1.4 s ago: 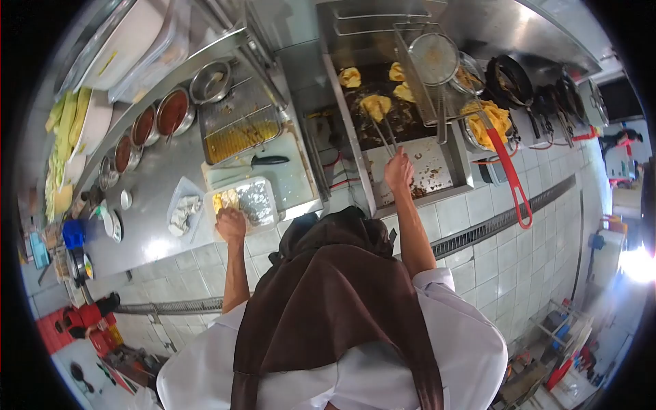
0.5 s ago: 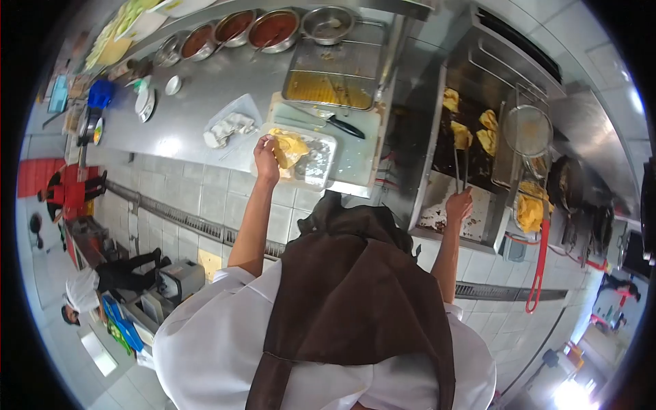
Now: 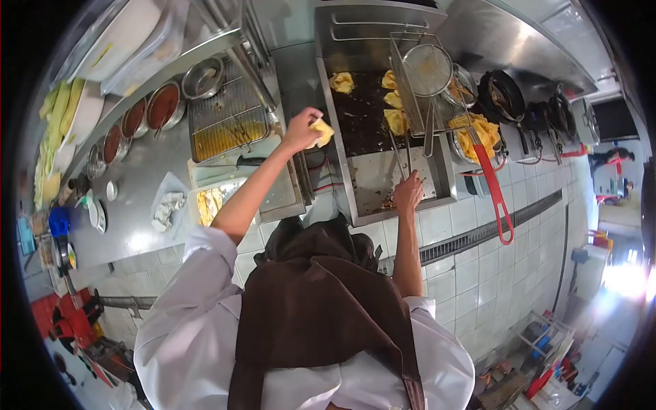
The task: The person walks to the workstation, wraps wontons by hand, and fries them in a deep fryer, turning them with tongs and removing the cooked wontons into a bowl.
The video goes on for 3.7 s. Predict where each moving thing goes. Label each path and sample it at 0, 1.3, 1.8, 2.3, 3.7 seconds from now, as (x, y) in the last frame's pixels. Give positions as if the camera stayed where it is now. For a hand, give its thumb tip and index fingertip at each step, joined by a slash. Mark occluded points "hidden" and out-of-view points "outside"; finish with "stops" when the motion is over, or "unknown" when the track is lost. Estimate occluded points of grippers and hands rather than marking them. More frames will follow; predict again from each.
metal tongs: (402, 154) hidden hidden (382, 139) (381, 135)
yellow folded wonton: (321, 131) hidden hidden (361, 112) (354, 112)
left hand: (322, 133)/(320, 115) (230, 216)/(217, 203) (221, 212)/(215, 205) (215, 209)/(207, 198) (208, 207)/(208, 207)
right hand: (404, 180)/(414, 174) (389, 150)/(396, 141) (361, 138)/(367, 128) (388, 168)/(398, 156) (383, 166)/(395, 153)

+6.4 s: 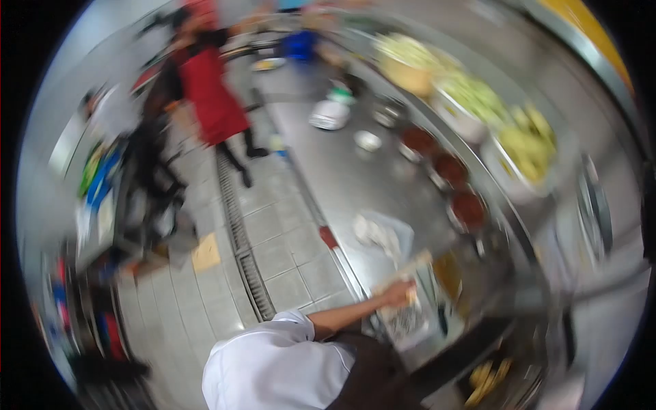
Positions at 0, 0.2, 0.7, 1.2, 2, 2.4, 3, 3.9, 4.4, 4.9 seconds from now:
metal tongs: hidden hidden (480, 394) (487, 385) outside (468, 402) (467, 401) stops
yellow folded wonton: hidden (491, 372) (488, 378) (494, 364) (501, 353) stops
yellow folded wonton: hidden (412, 288) (454, 323) (467, 362) (483, 385) (485, 383) (484, 384) (483, 380) (483, 376) (488, 375)
left hand: (410, 297)/(416, 283) (414, 296)/(414, 288) (453, 329)/(458, 321) (473, 363)/(472, 360) (496, 369)/(503, 364) (466, 356)/(477, 355) (416, 322)/(425, 314) (406, 314)/(415, 304) (404, 309)/(416, 295) (402, 312)/(414, 302)
right hand: (516, 397)/(519, 396) outside (458, 409)/outside (471, 398)/(475, 399) outside outside outside outside stops

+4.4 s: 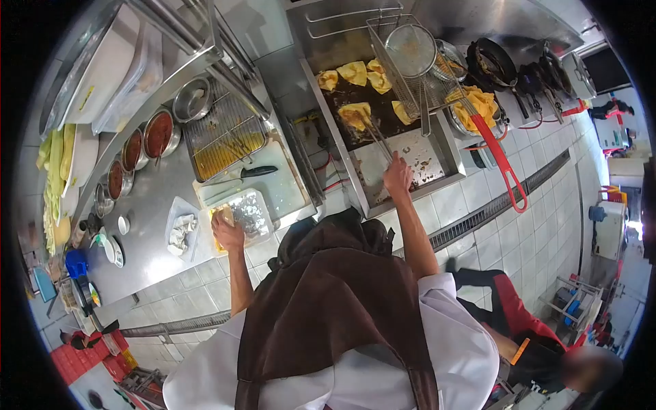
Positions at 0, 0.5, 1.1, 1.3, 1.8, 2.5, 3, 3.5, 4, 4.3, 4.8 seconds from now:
metal tongs: (379, 140) (380, 142) (374, 134) (379, 136) (376, 130) (377, 130) (383, 133) (387, 126) (390, 136) (397, 140) (384, 127)
yellow folded wonton: (355, 115) (353, 110) (365, 105) (366, 104) (371, 105) (374, 106) (380, 108) (380, 107) (379, 111) (381, 116) (386, 122)
yellow folded wonton: hidden hidden hidden hidden hidden hidden (213, 221) (213, 208) (318, 117) (351, 103) (353, 106)
left hand: (233, 224)/(219, 212) (236, 226)/(226, 213) (226, 223)/(210, 213) (226, 227)/(212, 218) (215, 225)/(214, 227) (216, 226)/(214, 225) (201, 229)/(199, 228) (199, 208)/(200, 207) (311, 101)/(308, 98) (352, 87)/(349, 85) (328, 82)/(330, 72)
right hand: (391, 165)/(396, 154) (391, 168)/(398, 156) (386, 158)/(393, 149) (389, 161)/(397, 154) (386, 154)/(394, 148) (388, 151)/(396, 144) (393, 155)/(404, 146) (397, 151)/(408, 142) (399, 161)/(408, 153) (406, 171)/(415, 160) (398, 156)/(403, 147)

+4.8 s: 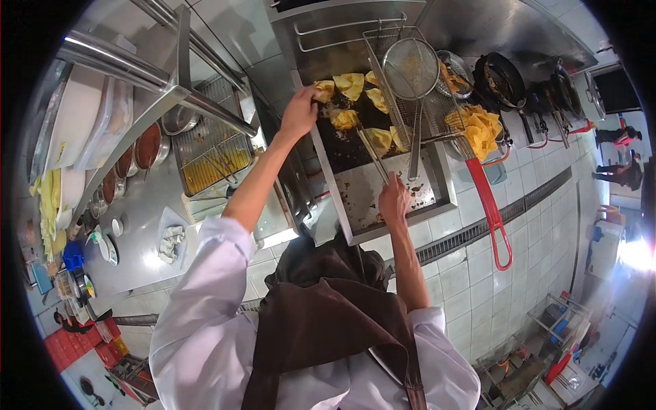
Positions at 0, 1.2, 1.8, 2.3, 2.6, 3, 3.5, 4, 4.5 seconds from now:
metal tongs: (373, 154) (367, 159) (362, 157) (367, 156) (367, 149) (358, 153) (358, 149) (353, 153) (355, 154)
yellow folded wonton: (343, 119) (343, 119) (343, 119) (343, 119) (348, 131) (343, 132) (343, 125) (329, 130) (305, 146)
left hand: (315, 105)/(317, 94) (214, 242)/(203, 233) (213, 236)/(201, 230) (214, 233)/(211, 226) stops
right hand: (386, 186)/(392, 177) (375, 180)/(383, 174) (369, 181)/(378, 169) (374, 187)/(384, 174) (375, 184)/(383, 172) (369, 186)/(374, 174) (369, 177)/(375, 166) (366, 180)/(374, 167) (366, 184)/(376, 172)

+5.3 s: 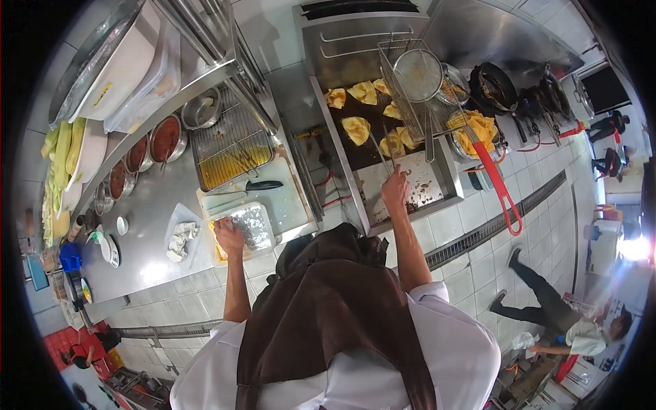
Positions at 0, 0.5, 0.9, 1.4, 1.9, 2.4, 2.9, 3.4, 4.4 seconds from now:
metal tongs: (385, 151) (391, 137) (387, 139) (371, 147) (363, 140) (366, 133) (366, 142) (368, 137) (384, 141)
yellow folded wonton: (356, 129) (356, 129) (356, 129) (350, 120) (343, 123) (342, 116) (342, 125) (344, 120) (356, 130)
right hand: (391, 178)/(399, 169) (394, 163)/(401, 153) (387, 171)/(396, 158) (379, 180)/(384, 166) (382, 169)/(382, 162) (383, 157)/(383, 146) (386, 168)/(384, 153) (385, 161)/(386, 149) (403, 170)/(404, 161)

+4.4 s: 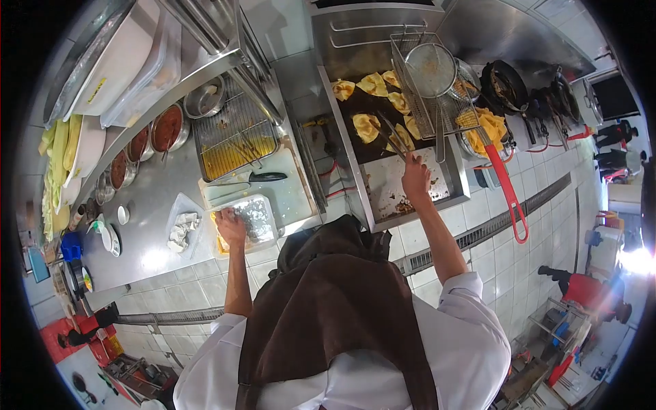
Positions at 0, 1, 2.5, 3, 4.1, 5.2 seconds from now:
metal tongs: (393, 136) (396, 149) (387, 158) (385, 158) (384, 148) (378, 145)
yellow folded wonton: (366, 126) (378, 118) (378, 118) (378, 118) (370, 125) (363, 122)
right hand: (411, 167)/(413, 158) (401, 170)/(401, 173) (390, 174)/(386, 178) (385, 184)/(382, 189) (397, 176)/(402, 164) (383, 177)/(392, 165)

